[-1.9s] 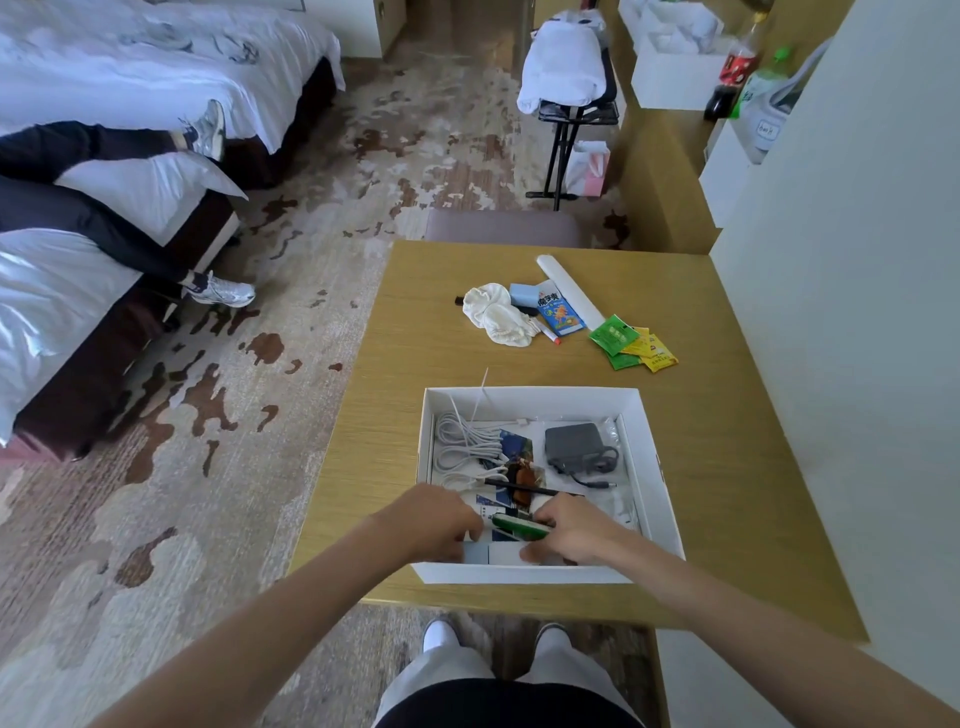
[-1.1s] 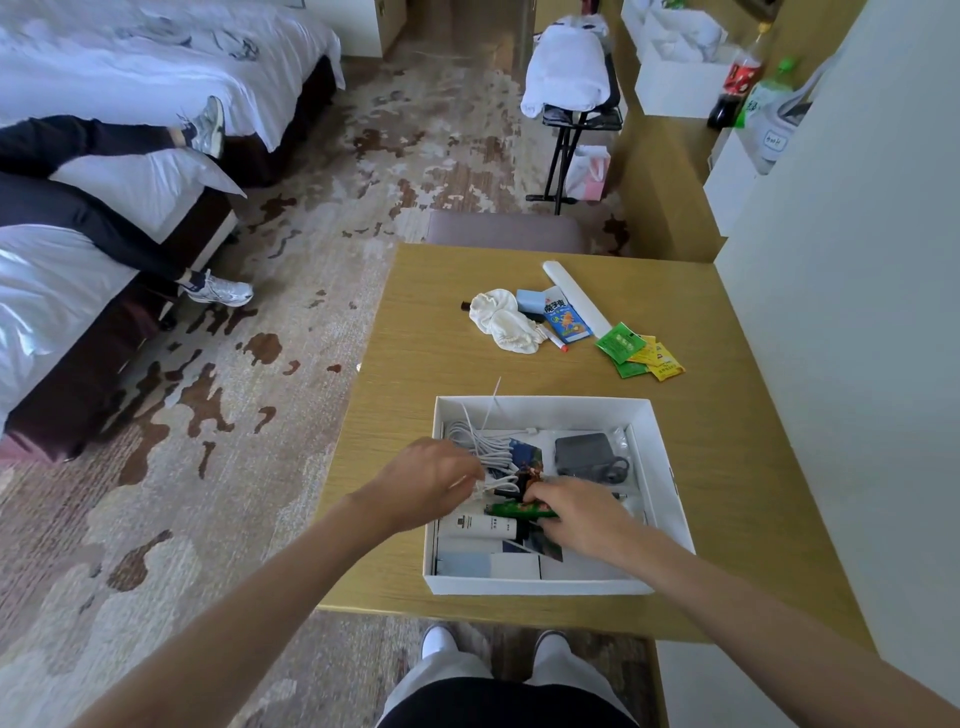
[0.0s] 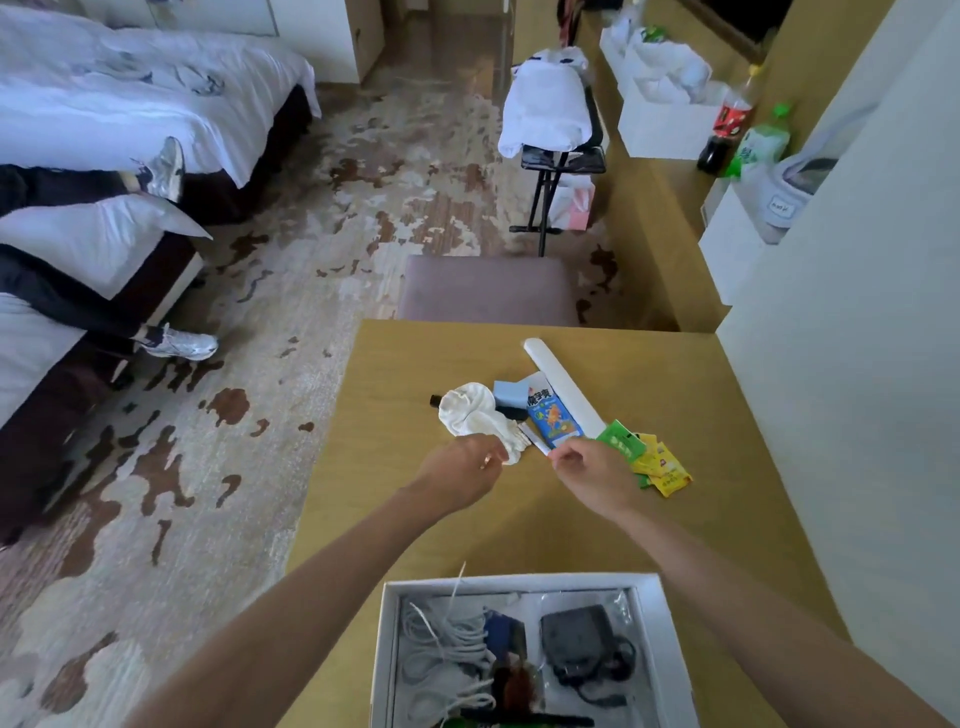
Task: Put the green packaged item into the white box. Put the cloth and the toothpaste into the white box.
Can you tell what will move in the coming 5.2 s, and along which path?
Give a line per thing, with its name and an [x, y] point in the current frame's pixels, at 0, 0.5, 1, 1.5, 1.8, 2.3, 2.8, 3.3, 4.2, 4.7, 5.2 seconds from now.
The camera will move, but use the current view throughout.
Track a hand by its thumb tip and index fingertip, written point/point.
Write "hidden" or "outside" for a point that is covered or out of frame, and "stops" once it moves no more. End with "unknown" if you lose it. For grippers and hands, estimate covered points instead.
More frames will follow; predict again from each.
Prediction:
crumpled white cloth: [498, 431] [503, 442] [486, 473] [473, 462] [490, 524] [491, 592] [554, 617] [585, 619] [596, 655] [602, 682] outside
small toothpaste tube: [535, 438] [528, 437] [551, 442] [548, 518] [518, 654] [516, 703] [527, 704] stops
left hand: [494, 457]/[503, 456] [490, 464]/[502, 417] [475, 465]/[477, 454] [460, 452]/[473, 443] [479, 541]/[489, 525] [487, 639]/[460, 630] [569, 676]/[544, 658] [622, 717]/[613, 639] [573, 679]/[587, 646] outside/[587, 675] outside/[546, 687]
right hand: [561, 462]/[550, 464] [536, 448]/[533, 443] [547, 447]/[544, 452] [534, 517]/[543, 536] [517, 680]/[532, 680] [523, 710]/[510, 697] [587, 715]/[573, 634] [635, 683]/[618, 641] [604, 665]/[592, 680] outside/[615, 713] outside

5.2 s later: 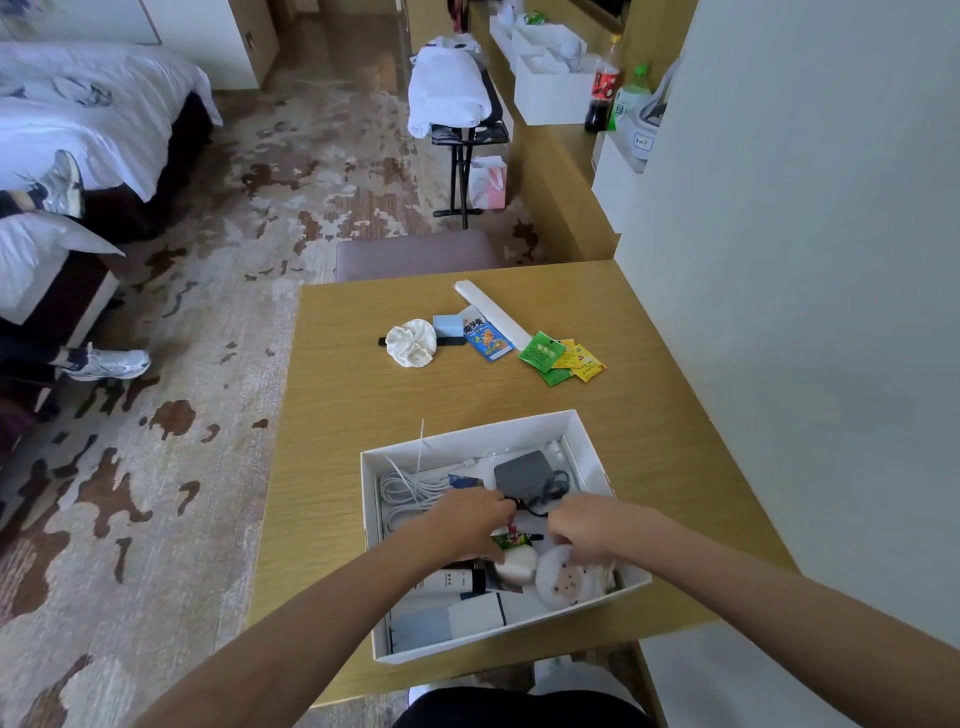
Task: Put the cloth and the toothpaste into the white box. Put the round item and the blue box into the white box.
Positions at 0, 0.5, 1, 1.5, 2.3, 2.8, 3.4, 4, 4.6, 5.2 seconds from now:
round white fabric item: [411, 342] [411, 342] [411, 342] [423, 349] [407, 344] [438, 377] [471, 505] [476, 510] [500, 502] [572, 556]
small light blue box: [449, 324] [449, 324] [449, 324] [449, 324] [439, 311] [499, 357] [506, 572] [521, 603] stops
left hand: [501, 553]/[506, 516] [469, 430]/[472, 425] [447, 352]/[449, 358] [435, 364]/[415, 336] [391, 330]/[407, 330] [438, 364]/[430, 354] [484, 515]/[475, 494] [487, 517]/[478, 497] [511, 500]/[503, 483] [540, 541]/[553, 518]
right hand: [579, 545]/[581, 552] [513, 424]/[505, 418] [504, 353]/[498, 352] [487, 333]/[480, 322] [443, 312]/[438, 306] [495, 366]/[491, 342] [510, 592]/[529, 562] [534, 591]/[527, 581] [526, 520]/[526, 481] [580, 537]/[582, 535]

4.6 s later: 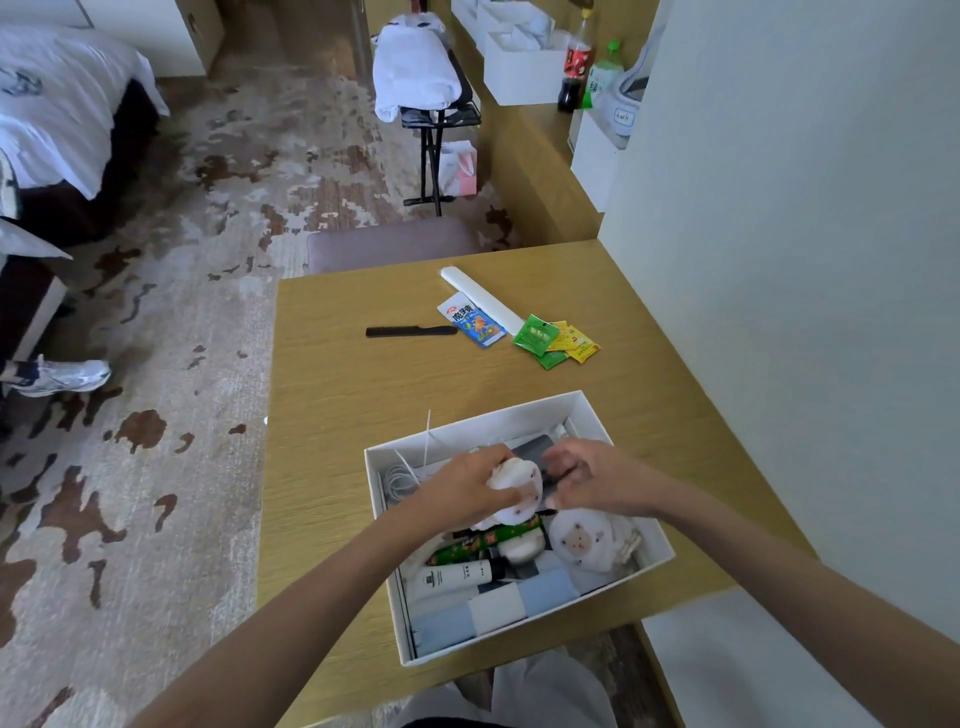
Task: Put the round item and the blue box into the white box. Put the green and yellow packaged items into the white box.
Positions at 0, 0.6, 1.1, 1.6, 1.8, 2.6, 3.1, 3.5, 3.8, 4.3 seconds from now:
round white fabric item: [513, 489] [589, 536] [591, 557] [586, 548] stops
bright green sachet: [535, 335] [535, 335] [535, 335] [535, 335] [535, 335] [527, 347] [560, 338] [587, 343] [594, 358] [608, 374]
left hand: [529, 487]/[517, 470] [559, 526]/[569, 501] [559, 520]/[567, 510] [515, 413]/[522, 412] [506, 380]/[510, 381] [504, 348]/[505, 353] [529, 323]/[530, 325] [551, 339]/[541, 316] [541, 340]/[537, 334] [573, 345]/[550, 330]
right hand: [546, 506]/[540, 466] [599, 518]/[600, 516] [593, 525]/[586, 514] [579, 418]/[573, 419] [567, 375]/[563, 379] [538, 344]/[548, 323] [574, 325]/[578, 323] [607, 327]/[605, 326] [615, 340]/[614, 339] [627, 355]/[625, 353]

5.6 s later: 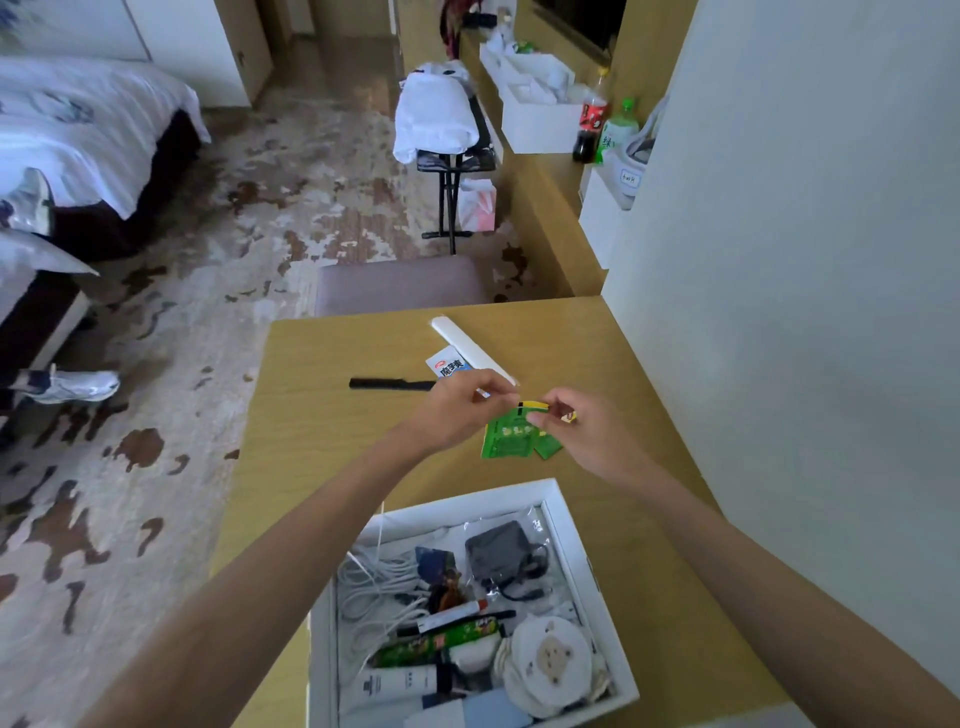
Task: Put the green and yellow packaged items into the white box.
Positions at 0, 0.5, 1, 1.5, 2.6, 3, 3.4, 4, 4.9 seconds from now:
bright green sachet: [510, 432] [486, 486] [491, 537] [497, 540] [502, 552] stops
yellow tea sachet: [533, 405] [479, 443] [488, 479] [496, 509] [490, 536] [490, 536] [490, 536] [490, 536] hidden
dark green Lipton tea sachet: [546, 444] [546, 444] [546, 444] [546, 444] [546, 444] [545, 436] [540, 418] [512, 445] [477, 568]
yellow Lipton tea sachet: [573, 411] [573, 411] [573, 411] [573, 411] [573, 411] [572, 419] [579, 404] [537, 432] [496, 540]
left hand: [513, 397]/[515, 396] [466, 465]/[465, 475] [472, 542]/[466, 543] [475, 535]/[464, 563] [524, 438]/[516, 428] [544, 442]/[527, 411] [536, 409]/[532, 417] [520, 419]/[520, 440] [468, 532]/[458, 546]
right hand: [532, 415]/[536, 421] [493, 501]/[491, 470] [515, 503]/[506, 487] [562, 471]/[559, 462] [594, 420]/[594, 409] [575, 435]/[587, 402] [596, 407]/[589, 402] [548, 417]/[549, 403] [512, 567]/[509, 534]

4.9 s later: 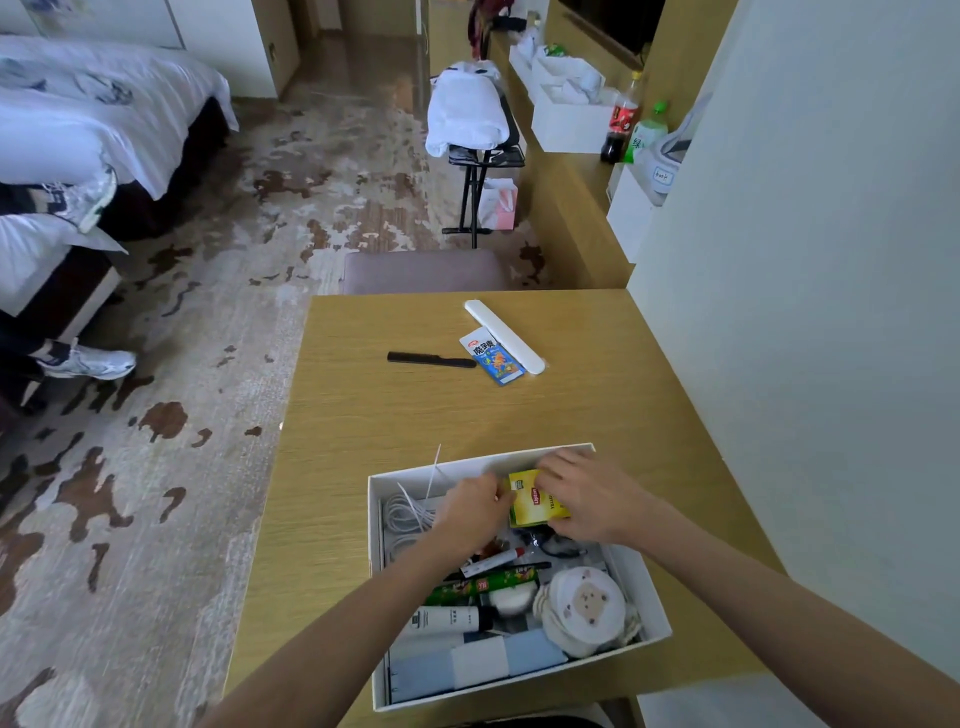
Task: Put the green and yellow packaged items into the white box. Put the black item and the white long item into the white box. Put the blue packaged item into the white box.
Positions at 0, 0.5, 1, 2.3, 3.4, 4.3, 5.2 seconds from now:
dark green Lipton tea sachet: [518, 521] [544, 518] stops
black comb: [432, 359] [432, 359] [432, 359] [472, 360] [491, 547] [482, 555] [471, 535]
long white case: [504, 336] [504, 336] [504, 336] [535, 320] [532, 493] [516, 665] [516, 533]
left hand: [510, 488]/[499, 501] [509, 447]/[498, 460] [449, 371]/[449, 373] [453, 370]/[459, 370] [475, 525]/[465, 528] [457, 529]/[462, 526] [459, 399]/[466, 403]
right hand: [553, 519]/[548, 491] [542, 435]/[549, 434] [536, 368]/[531, 366] [553, 362]/[552, 366] [585, 516]/[575, 502] [548, 619]/[542, 619] [518, 369]/[516, 374]

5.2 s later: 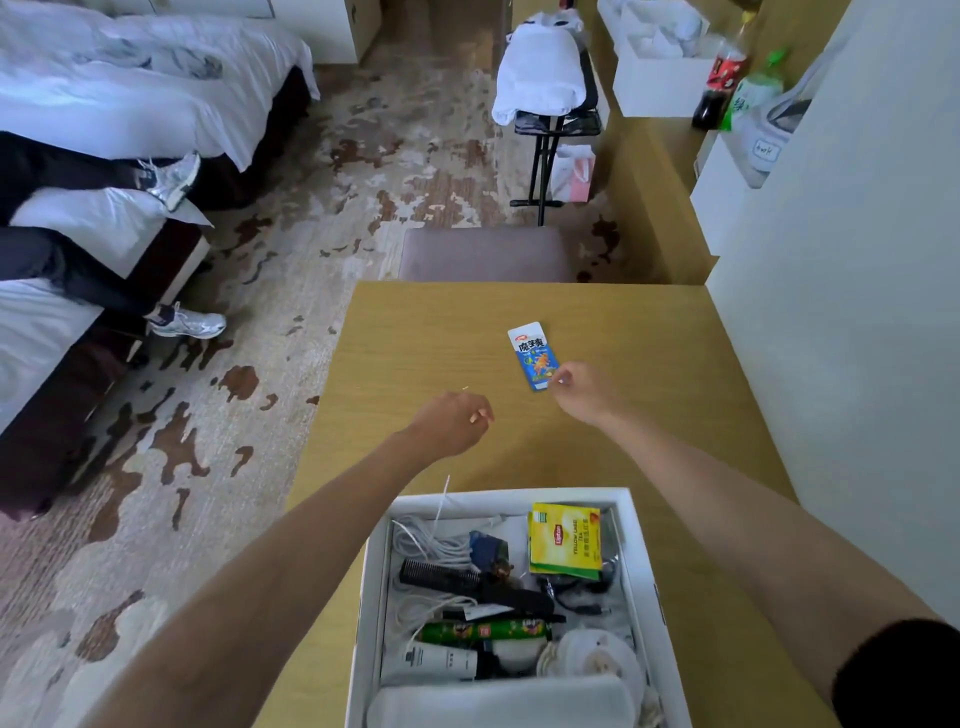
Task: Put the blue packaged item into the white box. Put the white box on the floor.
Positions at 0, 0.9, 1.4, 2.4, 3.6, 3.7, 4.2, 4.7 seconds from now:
blue snack packet: [534, 356] [551, 391] [571, 510] [457, 587] stops
white cardboard box: [514, 618] [514, 618] [512, 601] [511, 514] [411, 538] [360, 553] outside outside
left hand: [481, 416]/[490, 420] [500, 497]/[486, 493] [503, 475]/[504, 460] [391, 470]/[381, 448] [273, 603]/[270, 607] [211, 641]/[209, 649] outside outside
right hand: [554, 384]/[552, 388] [575, 413]/[572, 414] [615, 508]/[614, 505] [558, 463]/[560, 470] [535, 484]/[533, 502] [486, 486]/[484, 502] [92, 583]/[85, 600] outside

